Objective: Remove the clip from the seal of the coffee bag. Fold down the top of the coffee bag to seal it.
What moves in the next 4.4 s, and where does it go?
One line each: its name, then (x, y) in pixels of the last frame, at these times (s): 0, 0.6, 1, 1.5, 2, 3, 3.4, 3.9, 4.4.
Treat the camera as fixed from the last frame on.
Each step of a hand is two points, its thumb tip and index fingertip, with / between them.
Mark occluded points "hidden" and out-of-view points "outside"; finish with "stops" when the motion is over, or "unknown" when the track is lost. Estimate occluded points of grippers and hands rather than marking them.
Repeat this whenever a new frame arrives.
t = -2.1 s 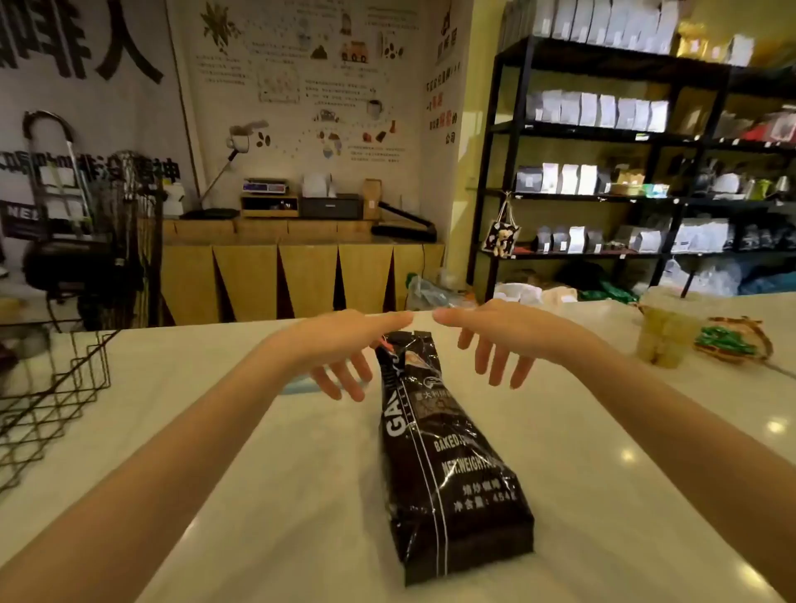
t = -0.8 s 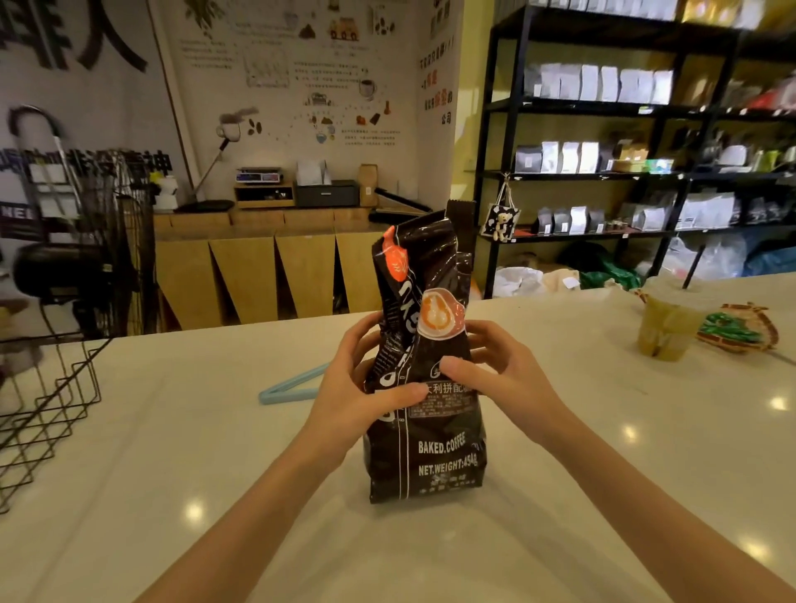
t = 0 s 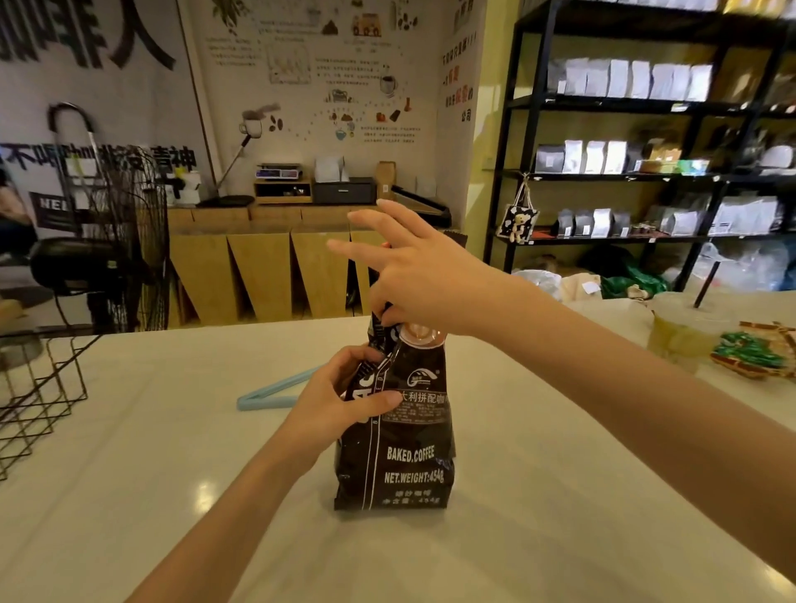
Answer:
dark brown coffee bag: (400, 385) (413, 380) (416, 381) (430, 375) (444, 377) (432, 373) (431, 386) (423, 378) (422, 377)
left hand: (400, 394)/(387, 359) (400, 358)/(389, 352) (395, 360)/(389, 358) (425, 341)/(421, 336) (438, 337)/(418, 327) (407, 310)/(416, 294) (504, 254)/(475, 192) (504, 219)/(470, 231) (475, 202)/(447, 239)
right hand: (376, 316)/(365, 303) (375, 284)/(384, 283) (365, 286)/(375, 283) (400, 271)/(412, 266) (391, 255)/(437, 266) (495, 317)/(502, 297) (455, 380)/(461, 364) (446, 387)/(456, 361) (458, 385)/(449, 368)

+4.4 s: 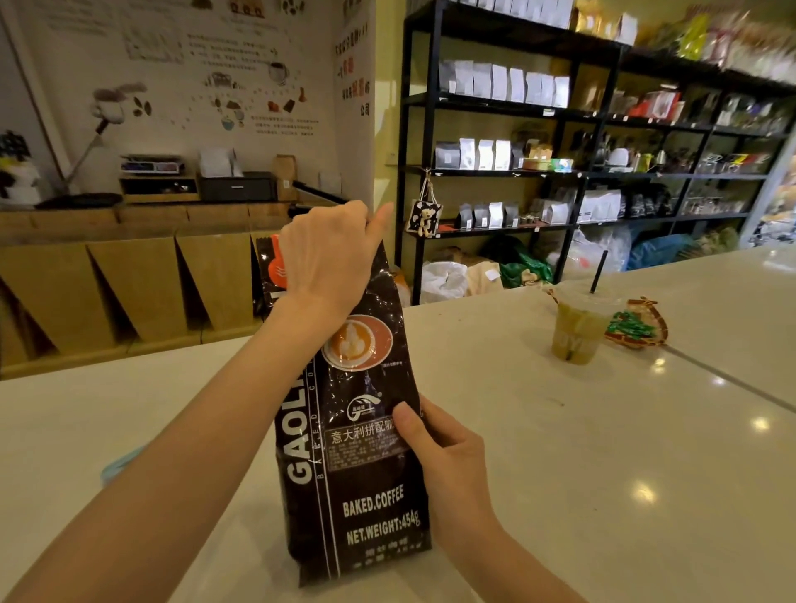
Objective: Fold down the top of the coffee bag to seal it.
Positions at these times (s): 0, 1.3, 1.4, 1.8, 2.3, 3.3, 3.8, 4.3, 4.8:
dark brown coffee bag: (351, 416) (352, 433) (354, 435) (356, 432) (361, 437) (363, 448) (364, 455) stops
left hand: (392, 200)/(363, 243) (432, 230)/(388, 267) (435, 224)/(390, 263) (427, 221)/(390, 263) (327, 330)/(311, 339) (333, 340)/(329, 304) (329, 336)/(325, 330) (328, 329)/(337, 335) (321, 328)/(339, 329)
right hand: (393, 415)/(380, 394) (393, 370)/(365, 378) (397, 340)/(364, 355) (367, 367)/(361, 362) (367, 335)/(352, 352) (369, 345)/(364, 293) (371, 331)/(369, 324) (372, 325)/(368, 318) (379, 326)/(371, 321)

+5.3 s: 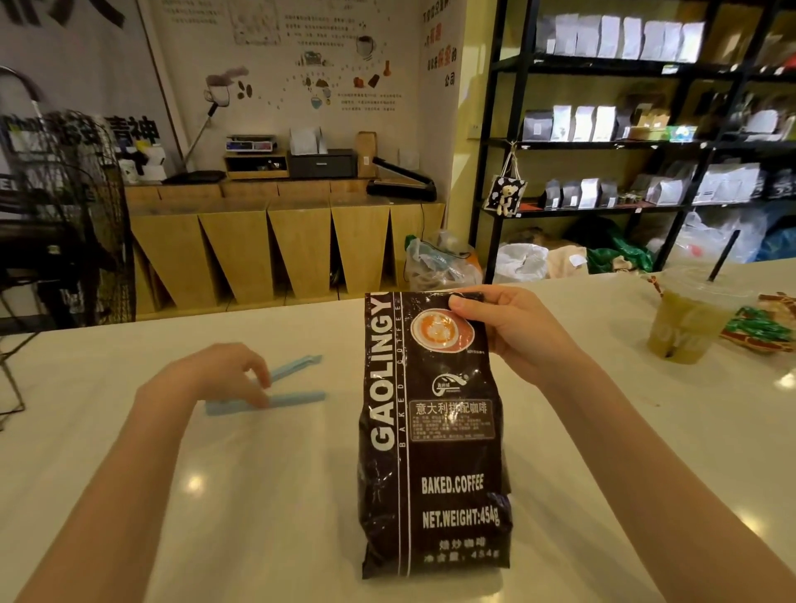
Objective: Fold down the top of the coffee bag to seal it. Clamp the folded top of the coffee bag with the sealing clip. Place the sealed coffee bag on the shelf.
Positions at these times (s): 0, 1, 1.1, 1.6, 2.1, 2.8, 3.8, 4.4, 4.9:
dark brown coffee bag: (433, 429) (434, 431) (434, 433) (433, 435) (433, 436) (433, 437) (434, 449) (416, 451) (202, 484)
light blue sealing clip: (267, 389) (395, 301) (402, 304) (428, 307) (434, 309) (443, 310) (472, 322) (416, 345) (89, 360)
left hand: (273, 401)/(276, 387) (359, 296)/(365, 299) (375, 298)/(371, 294) (403, 294)/(400, 279) (403, 297)/(406, 282) (431, 295)/(432, 264) (486, 306)/(478, 287) (402, 420)/(382, 389) (147, 461)/(146, 434)
right hand: (445, 301)/(434, 299) (450, 300)/(442, 296) (449, 300)/(442, 295) (455, 287)/(435, 285) (486, 309)/(461, 283) (475, 309)/(465, 299) (489, 316)/(478, 295) (452, 337)/(436, 333) (237, 453)/(229, 423)

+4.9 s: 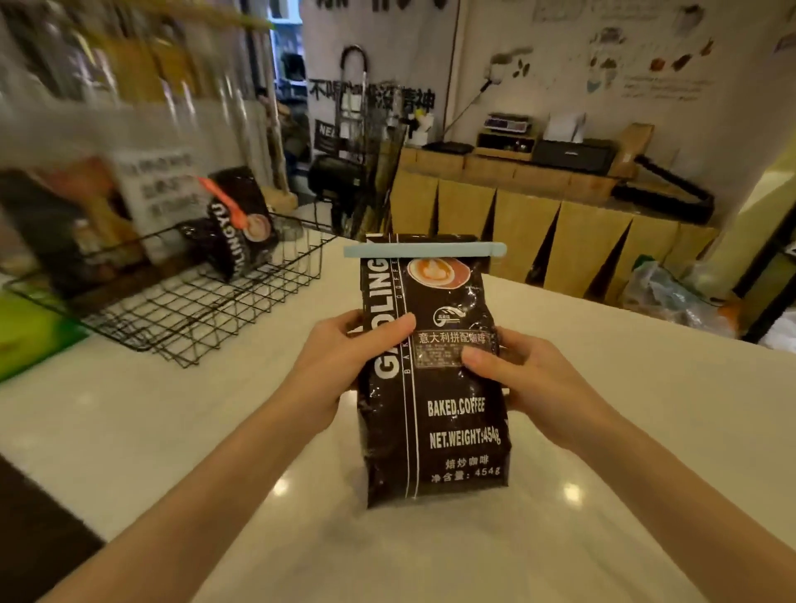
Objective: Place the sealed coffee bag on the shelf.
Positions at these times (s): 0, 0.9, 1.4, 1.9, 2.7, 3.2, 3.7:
dark brown coffee bag: (432, 367) (95, 180) (107, 228) (102, 233) (102, 235) (103, 237) (64, 220)
light blue sealing clip: (425, 250) (52, 81) (93, 159) (90, 170) (83, 166) (78, 166) (31, 149)
left hand: (416, 331)/(407, 318) (83, 159)/(51, 139) (105, 217)/(64, 194) (106, 229)/(61, 206) (105, 225)/(67, 203) (113, 241)/(63, 211) (75, 188)/outside
right hand: (463, 357)/(458, 337) (125, 172)/(125, 166) (113, 202)/(131, 213) (110, 212)/(132, 220) (112, 209)/(127, 217) (103, 216)/(129, 222) (150, 198)/(176, 184)

